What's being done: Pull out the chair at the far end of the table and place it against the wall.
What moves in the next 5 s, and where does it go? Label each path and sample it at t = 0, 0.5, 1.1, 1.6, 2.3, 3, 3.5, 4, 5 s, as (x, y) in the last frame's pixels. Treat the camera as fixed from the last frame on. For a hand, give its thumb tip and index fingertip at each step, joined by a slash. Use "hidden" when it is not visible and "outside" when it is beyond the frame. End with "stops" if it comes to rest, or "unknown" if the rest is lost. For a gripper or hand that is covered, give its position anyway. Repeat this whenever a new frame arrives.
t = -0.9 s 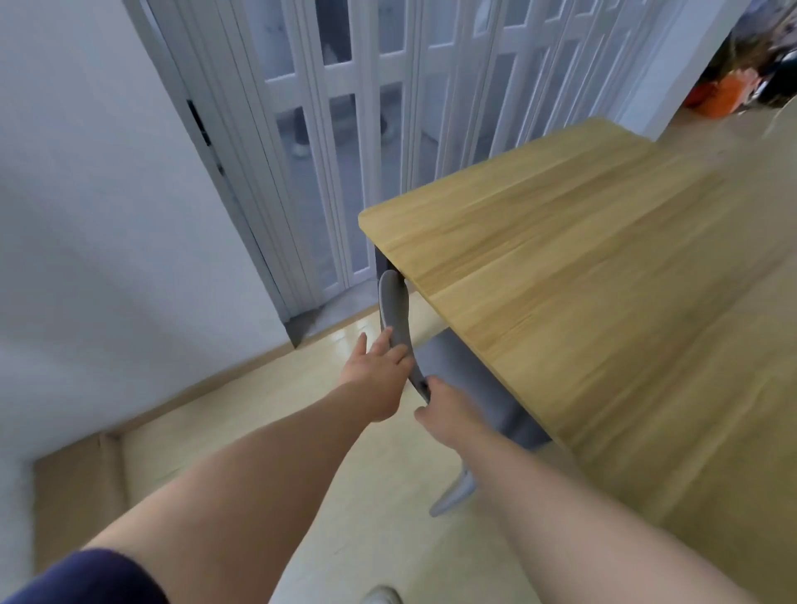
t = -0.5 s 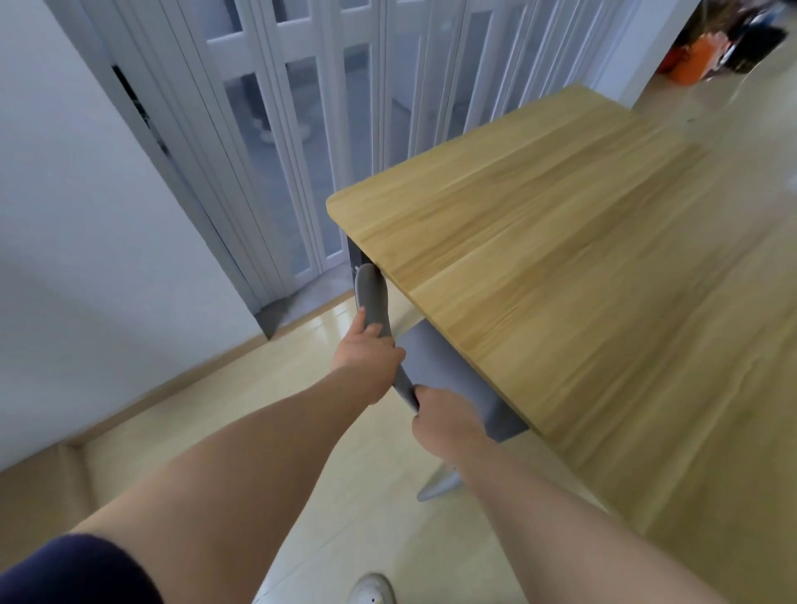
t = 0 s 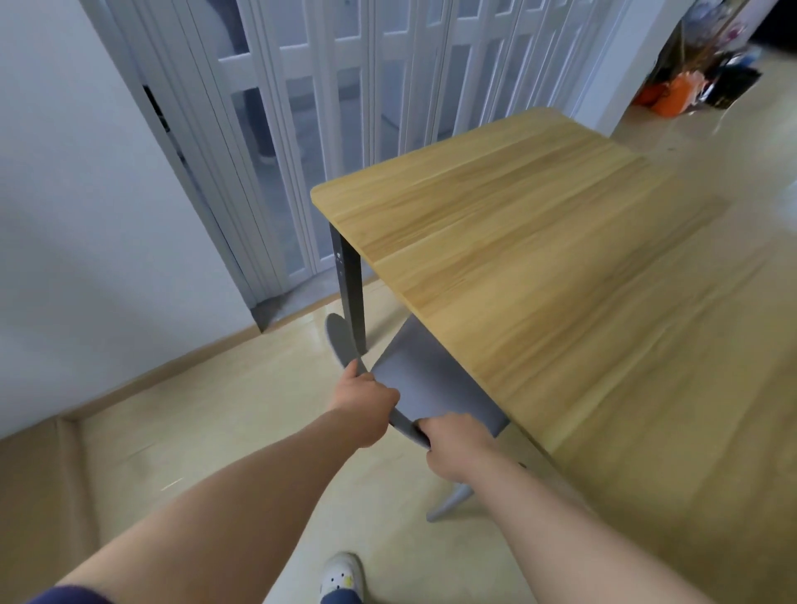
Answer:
gray plastic chair: (417, 380) (470, 525) outside outside hidden hidden hidden hidden hidden
left hand: (373, 403)/(381, 402) (415, 593)/(427, 574) outside outside unknown
right hand: (438, 439)/(429, 444) (532, 600)/(488, 589) outside outside unknown

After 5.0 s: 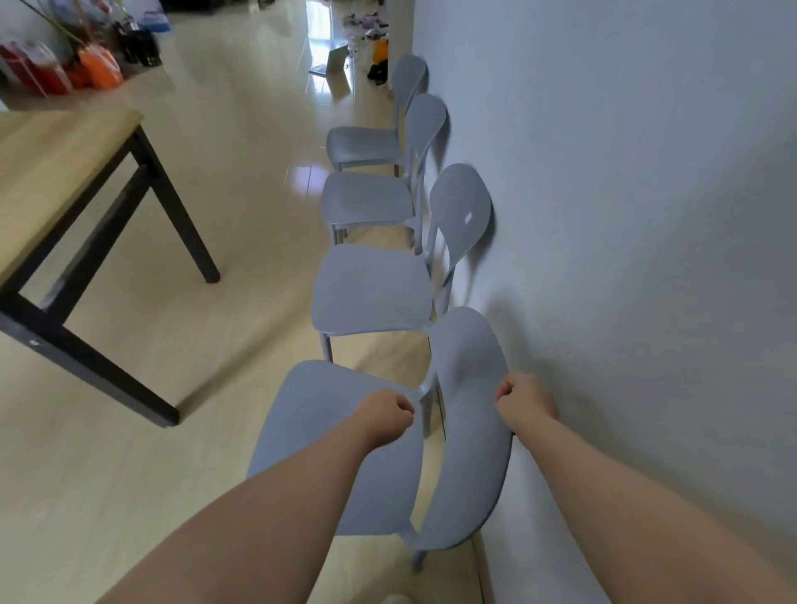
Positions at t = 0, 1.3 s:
gray plastic chair: (380, 455) (425, 476)
left hand: (403, 410)/(410, 411) (424, 424)/(429, 422)
right hand: (512, 399)/(495, 398) (583, 424)/(566, 413)

